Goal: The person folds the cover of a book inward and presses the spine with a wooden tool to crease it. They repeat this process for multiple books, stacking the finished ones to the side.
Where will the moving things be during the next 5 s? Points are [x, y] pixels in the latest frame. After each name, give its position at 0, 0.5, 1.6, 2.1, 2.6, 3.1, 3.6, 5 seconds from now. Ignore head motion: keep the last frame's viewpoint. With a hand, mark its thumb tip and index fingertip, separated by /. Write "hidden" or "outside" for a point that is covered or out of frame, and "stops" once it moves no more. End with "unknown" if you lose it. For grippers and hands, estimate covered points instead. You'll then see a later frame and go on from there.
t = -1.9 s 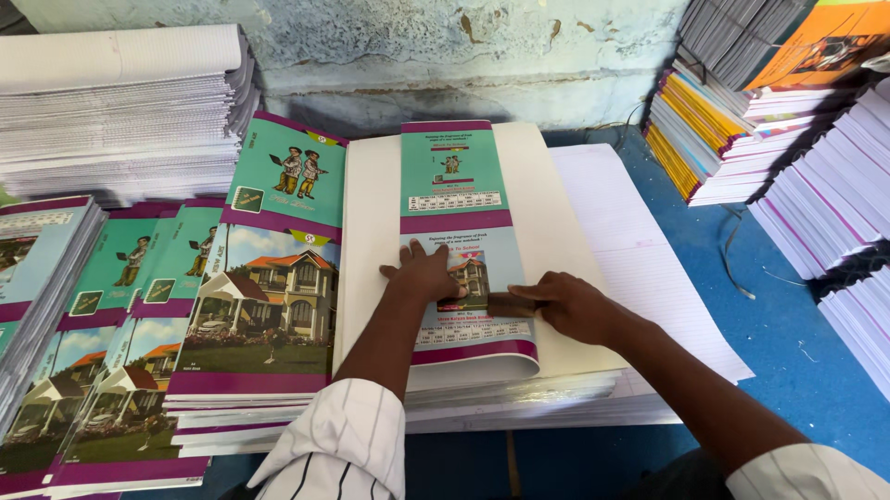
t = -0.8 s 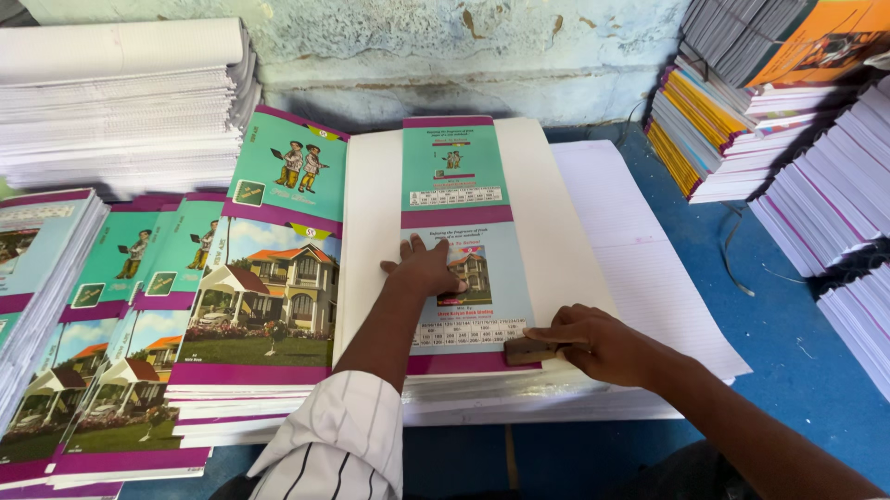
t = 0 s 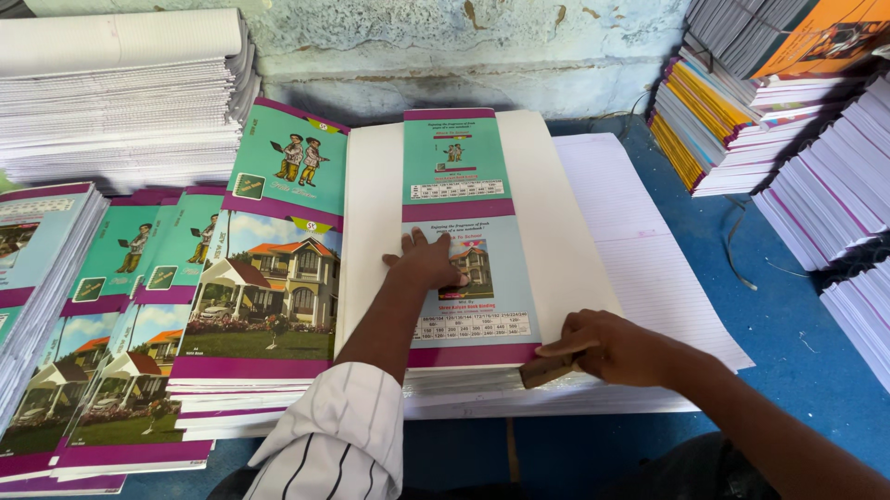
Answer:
folded teal and purple book cover: [460, 224] [460, 222] [460, 220] [460, 223] [451, 224] [420, 215] [394, 179] [275, 215]
flat dark wooden creasing tool: [556, 367] [632, 263] [638, 258] [630, 261] stops
left hand: [469, 286]/[446, 237] [468, 286]/[446, 237] [470, 269]/[459, 247] [530, 283]/[489, 241] [521, 254]/[492, 255] [475, 239]/[458, 247] [415, 207]/[400, 222] [187, 236]/[193, 232]
right hand: [579, 366]/[532, 353] [635, 265]/[631, 233] [614, 259]/[623, 248] [591, 273]/[601, 266] stops

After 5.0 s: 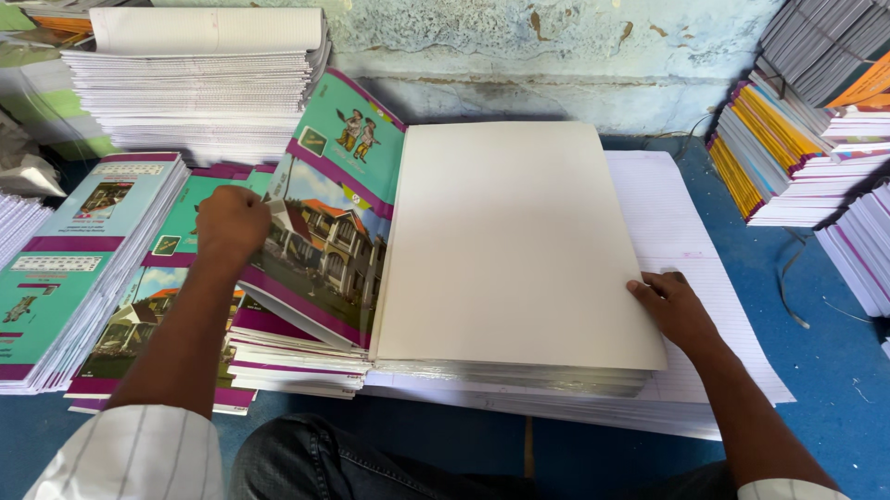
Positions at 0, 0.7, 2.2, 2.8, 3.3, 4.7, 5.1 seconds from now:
book cover sheet, white inside and teal outside: [510, 235] [510, 235] [519, 229] [534, 236] [558, 241] [580, 239] [574, 238]
left hand: [258, 208]/[263, 206] [285, 246]/[278, 225] [412, 263]/[388, 252] [418, 269]/[411, 257] [438, 276]/[425, 258] [470, 265]/[457, 251] [470, 265]/[458, 261]
right hand: [630, 283]/[638, 278] [631, 282]/[638, 279] [646, 274]/[648, 262] [677, 265]/[658, 260] [706, 247]/[681, 258] [706, 233]/[674, 226] [674, 225]/[663, 204]

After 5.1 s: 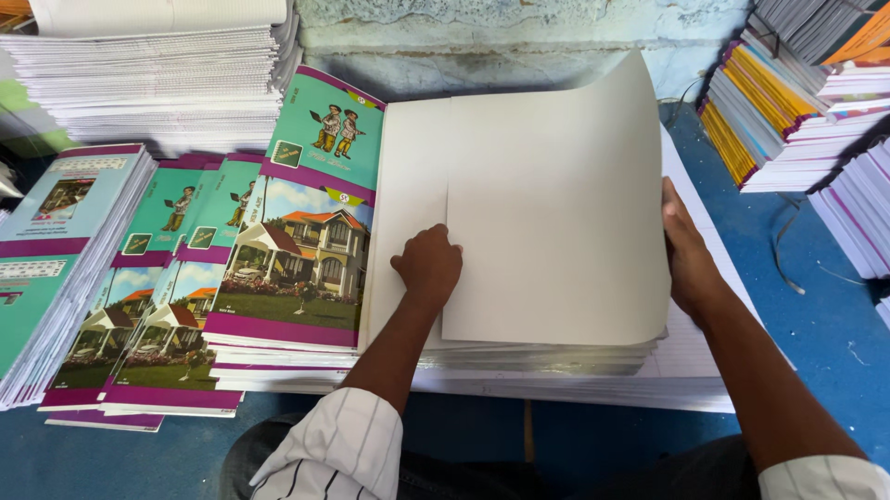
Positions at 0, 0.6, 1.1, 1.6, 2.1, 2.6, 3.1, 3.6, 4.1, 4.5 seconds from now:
book cover sheet, white inside and teal outside: [563, 217] [557, 215] [555, 182] [521, 175] [515, 172] [504, 173] [509, 183] [508, 186] stops
left hand: [456, 250]/[443, 246] [459, 250]/[445, 237] [462, 250]/[445, 234] [461, 247]/[467, 238] [461, 210]/[466, 235] [472, 223]/[462, 237] [471, 230]/[461, 239] [467, 231]/[455, 238] [465, 239]/[436, 211] [462, 244]/[434, 207]
right hand: [668, 200]/[655, 178] [577, 212]/[586, 176] [525, 240]/[539, 197] [482, 254]/[493, 210] [478, 248]/[484, 209] [493, 218]/[500, 182] [511, 217]/[530, 171] [507, 222]/[528, 176] stops

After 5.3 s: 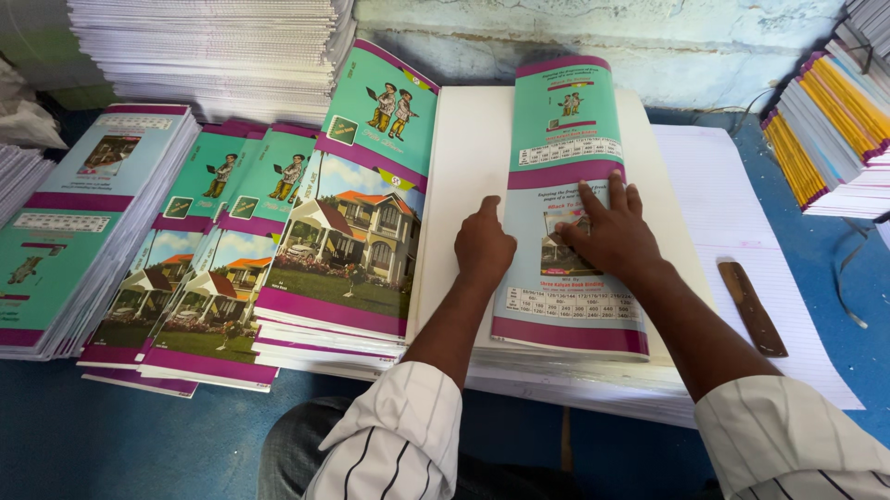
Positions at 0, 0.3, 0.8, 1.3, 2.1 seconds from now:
left hand: [502, 239]/[495, 200] [516, 242]/[519, 226] [553, 262]/[532, 231] [553, 262]/[534, 223] [554, 264]/[551, 218]
right hand: [558, 231]/[584, 185] [559, 232]/[583, 187] [556, 234]/[581, 190] [555, 235]/[580, 194] [700, 262]/[729, 234]

